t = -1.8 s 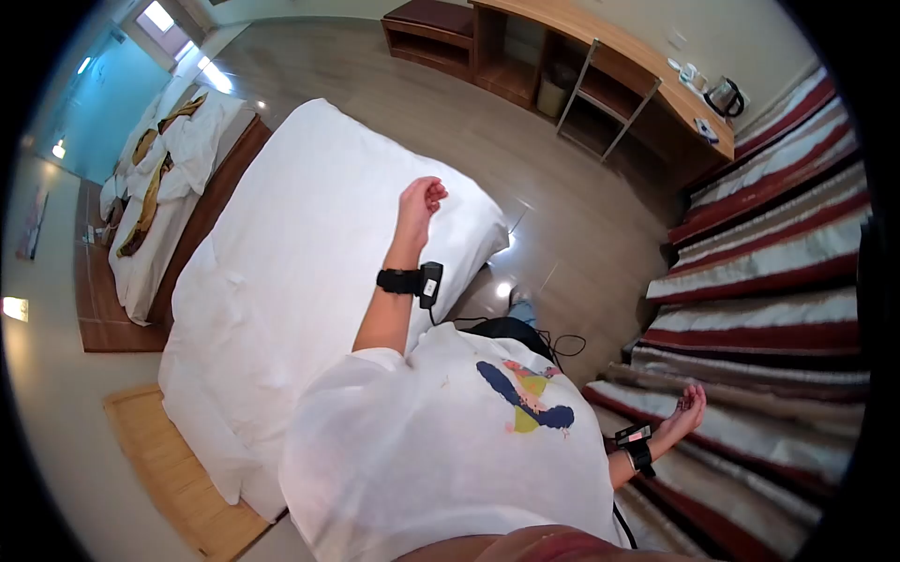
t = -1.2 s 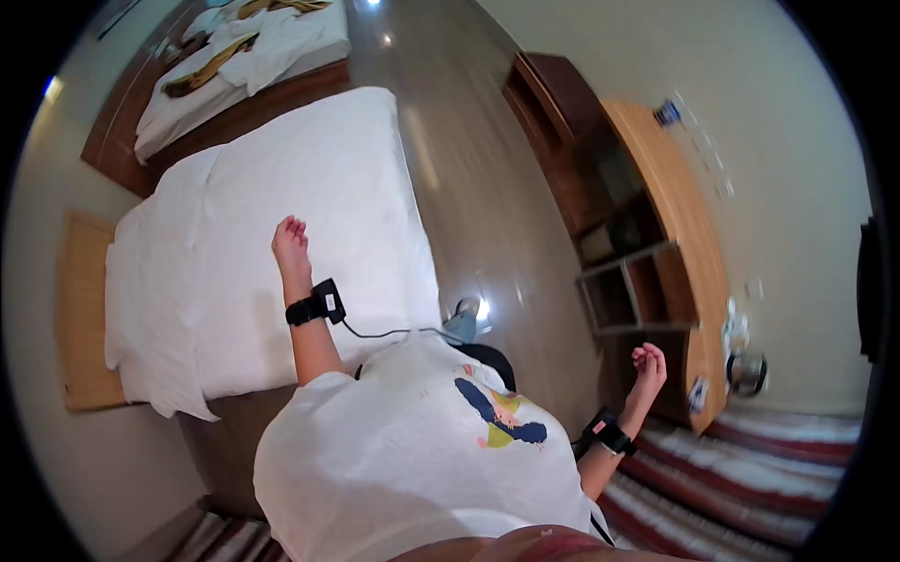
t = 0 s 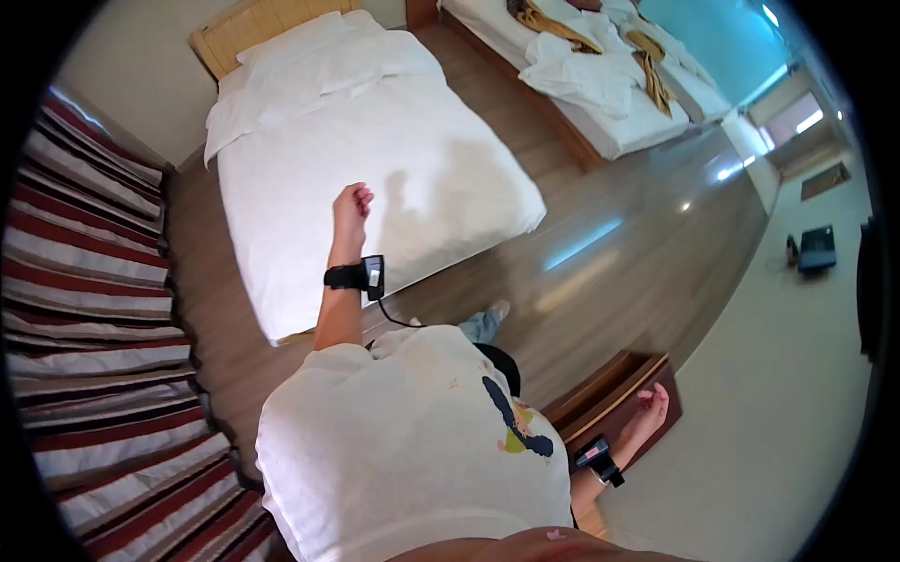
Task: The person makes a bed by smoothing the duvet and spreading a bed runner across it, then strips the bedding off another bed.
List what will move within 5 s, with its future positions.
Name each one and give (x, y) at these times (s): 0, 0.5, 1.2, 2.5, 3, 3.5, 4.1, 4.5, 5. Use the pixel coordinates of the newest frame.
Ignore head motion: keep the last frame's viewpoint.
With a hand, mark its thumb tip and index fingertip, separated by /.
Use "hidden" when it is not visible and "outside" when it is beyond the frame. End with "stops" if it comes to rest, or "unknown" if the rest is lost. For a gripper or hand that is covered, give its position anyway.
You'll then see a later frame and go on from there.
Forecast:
white duvet: (345, 169) (345, 169) (345, 169) (345, 169) (340, 133) (356, 106) (373, 85) (542, 60) (542, 60)
left hand: (356, 183)/(364, 182) (550, 146)/(556, 153) (461, 115)/(464, 115) (418, 113)/(417, 115) (425, 107)/(425, 122) (468, 103)/(475, 111) (472, 82)/(476, 88) (481, 105)/(484, 110) (478, 53)/(474, 56)
right hand: (662, 392)/(658, 385) (704, 307)/(701, 302) (650, 104)/(644, 101) (444, 13)/(443, 16) (418, 47)/(419, 48) (407, 59)/(406, 63) (401, 38)/(400, 40) (408, 30)/(402, 30) (376, 6)/(376, 9)

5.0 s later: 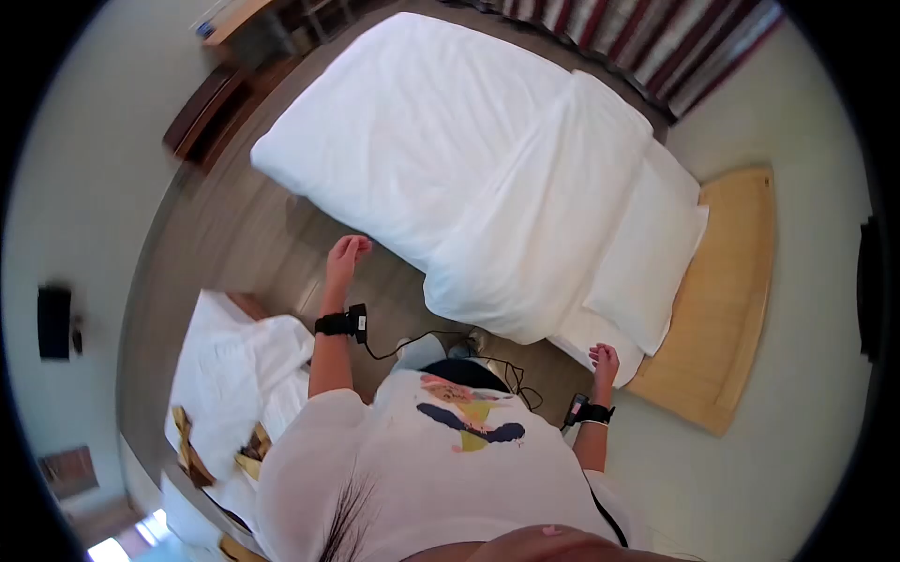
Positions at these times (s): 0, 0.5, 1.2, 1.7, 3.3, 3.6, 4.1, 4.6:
gold and brown bed runner: (253, 452) (253, 452) (253, 452) (253, 452) (253, 452) (268, 547) (201, 551) (200, 316)
left hand: (354, 236)/(362, 239) (262, 401)/(268, 396) (323, 449)/(324, 445) (357, 470)/(356, 464) (350, 479)/(351, 464) (351, 496)/(352, 487) (216, 496)/(217, 497) (166, 315)/(168, 306)
right hand: (603, 346)/(598, 344) (478, 266)/(471, 266) (372, 153)/(371, 156) (234, 286)/(238, 288) (322, 215)/(328, 210) (313, 220)/(318, 214) (293, 224)/(298, 223) (182, 220)/(175, 219)

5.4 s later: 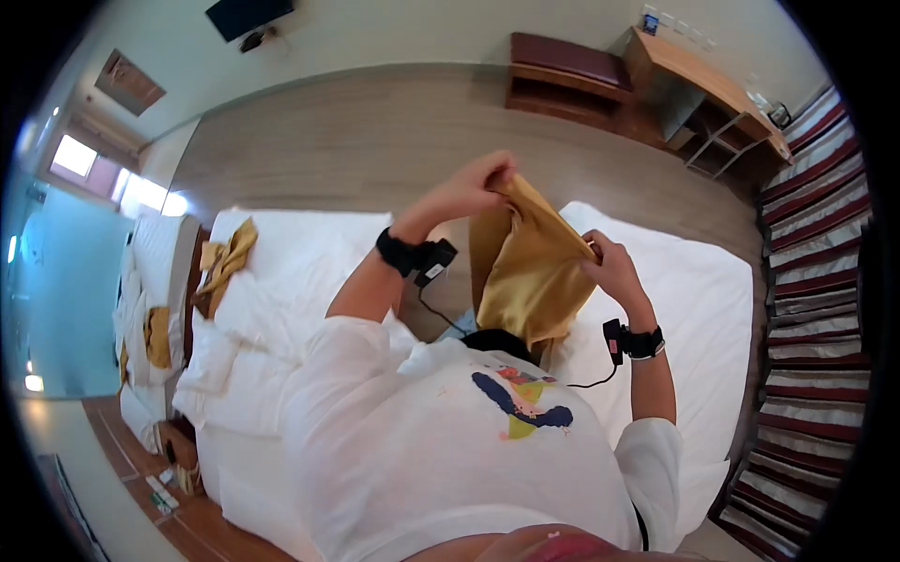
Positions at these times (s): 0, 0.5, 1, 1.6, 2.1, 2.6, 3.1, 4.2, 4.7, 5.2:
gold and brown bed runner: (527, 267) (580, 159) (589, 102) (661, 117) (718, 173) (753, 246) (719, 250) (683, 268) (719, 353) (695, 340)
left hand: (507, 203)/(506, 185) (561, 117)/(568, 109) (576, 69)/(584, 70) (699, 79)/(706, 82) (770, 146)/(773, 149) (801, 201)/(802, 207) (780, 263)/(783, 265) (808, 319)/(806, 320) (818, 297)/(819, 304) (795, 290)/(801, 301)
right hand: (583, 264)/(582, 248) (639, 128)/(631, 116) (650, 80)/(648, 60) (682, 111)/(682, 114) (736, 167)/(743, 168) (779, 238)/(784, 239) (796, 128)/(801, 132) (574, 169)/(562, 171) (583, 156)/(574, 162) (575, 199)/(560, 204)

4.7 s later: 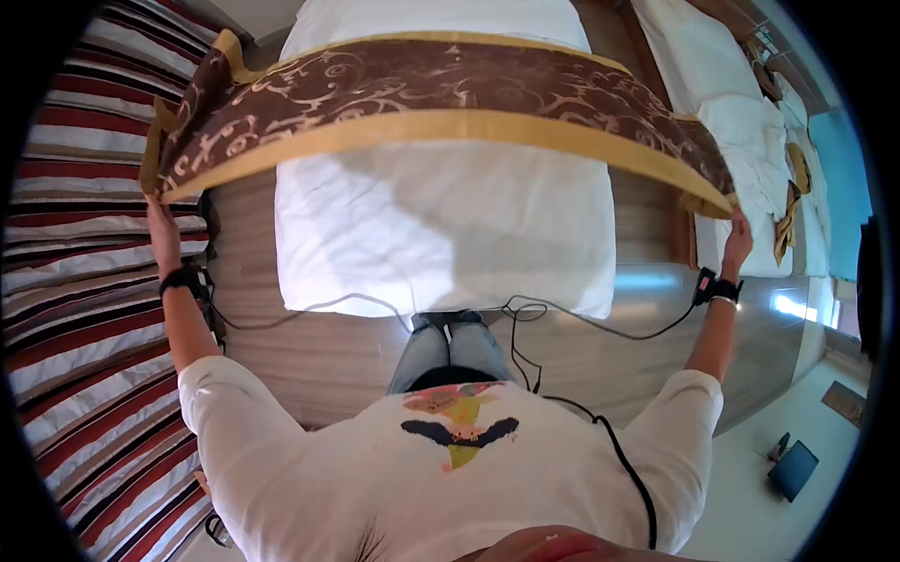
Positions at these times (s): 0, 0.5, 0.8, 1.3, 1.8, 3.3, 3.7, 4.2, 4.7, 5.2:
gold and brown bed runner: (450, 87) (438, 135) (436, 141) (452, 134) (452, 134) (452, 134) (452, 134) (465, 129) (478, 106) (478, 106)
left hand: (161, 197)/(157, 190) (201, 229)/(187, 214) (210, 215)/(205, 223) (213, 206)/(207, 211) (160, 45)/(176, 43) (734, 269)/(718, 261) (714, 524)/(713, 513) (777, 459)/(773, 450) (773, 495)/(773, 482) unknown
right hand: (739, 211)/(739, 205) (714, 190)/(712, 192) (696, 184)/(694, 184) (707, 207)/(698, 207) (841, 422)/(839, 410) (737, 230)/(728, 214) (706, 204)/(685, 189) (700, 219)/(682, 196) (711, 232)/(707, 234) unknown

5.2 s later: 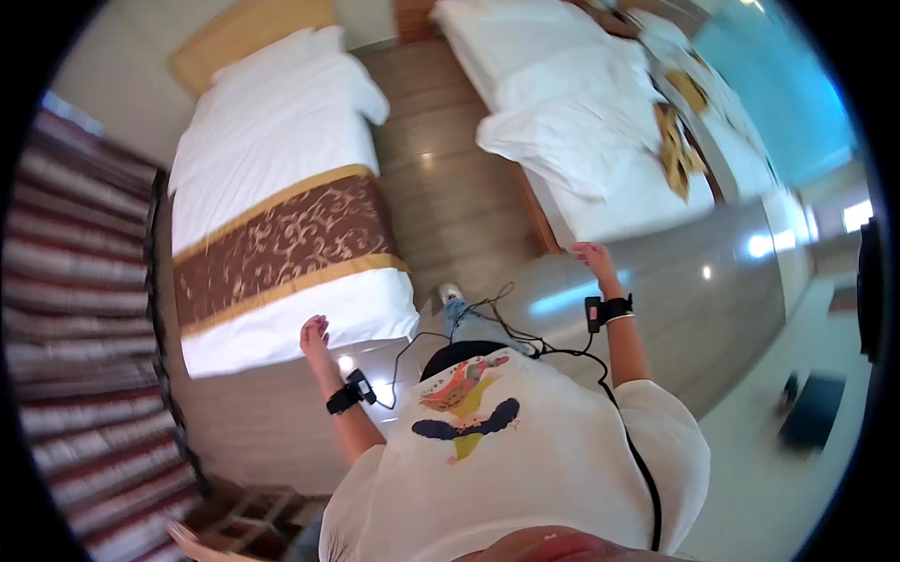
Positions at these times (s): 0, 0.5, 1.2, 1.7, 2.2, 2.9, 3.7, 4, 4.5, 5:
white duvet: (577, 126) (577, 126) (577, 126) (577, 126) (588, 96) (604, 87) (559, 130) (580, 130) (609, 112) (592, 117)
gold and brown bed runner: (676, 152) (676, 152) (676, 152) (676, 152) (676, 152) (676, 152) (676, 152) (676, 152) (676, 152) (628, 144)
left hand: (313, 320)/(319, 316) (454, 188)/(459, 190) (494, 97)/(492, 98) (504, 84)/(495, 83) (508, 90)/(500, 90) (550, 85)/(548, 80) (502, 141)/(500, 137) (530, 139)/(527, 136) (579, 127)/(574, 125) (569, 139)/(561, 135)
right hand: (582, 243)/(573, 244) (647, 342)/(640, 337) (621, 204)/(618, 206) (600, 172)/(609, 184) (596, 159)/(614, 177) (609, 146)/(612, 153) (583, 189)/(585, 193) (607, 182)/(608, 182) (619, 151)/(622, 147) (626, 143)/(633, 150)

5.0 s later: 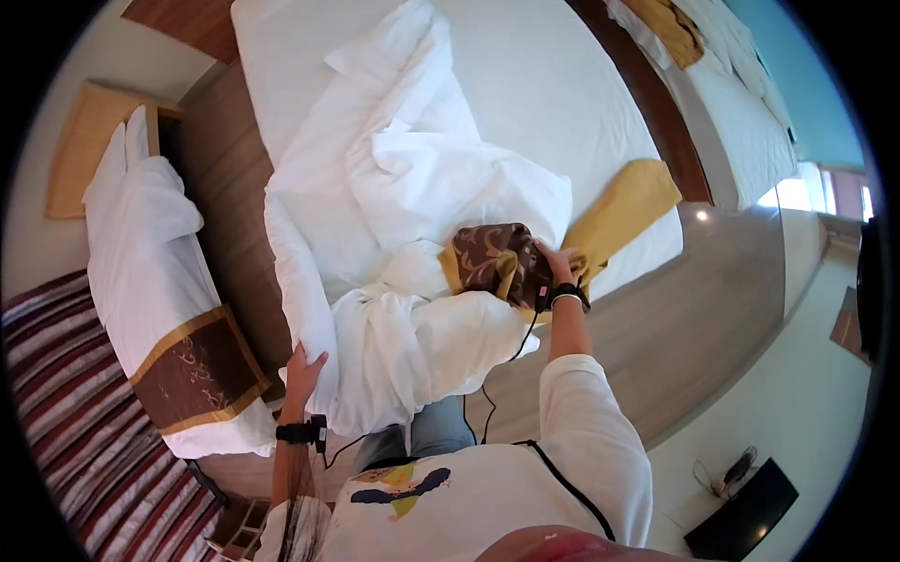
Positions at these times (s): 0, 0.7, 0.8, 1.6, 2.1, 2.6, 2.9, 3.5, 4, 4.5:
white duvet: (401, 232) (386, 249) (355, 263) (114, 432) (198, 344) stops
gold and brown bed runner: (541, 253) (460, 356) (359, 433) outside (193, 431) stops
left hand: (324, 352)/(309, 337) (271, 421)/(262, 409) (216, 443)/(206, 431) (152, 548)/(152, 542) (208, 454)/(214, 454) (365, 355)/(365, 350) (395, 350)/(394, 352) (398, 366)/(393, 369) (360, 352)/(364, 356) (347, 499)/(360, 496)
right hand: (539, 238)/(564, 241) (422, 393)/(448, 386) (343, 418)/(370, 410) (156, 527)/(155, 522) (519, 479)/(511, 481) (499, 407)/(495, 408) (460, 361)/(457, 367) (468, 369)/(471, 373) (516, 416)/(512, 418) (611, 561)/(606, 559)

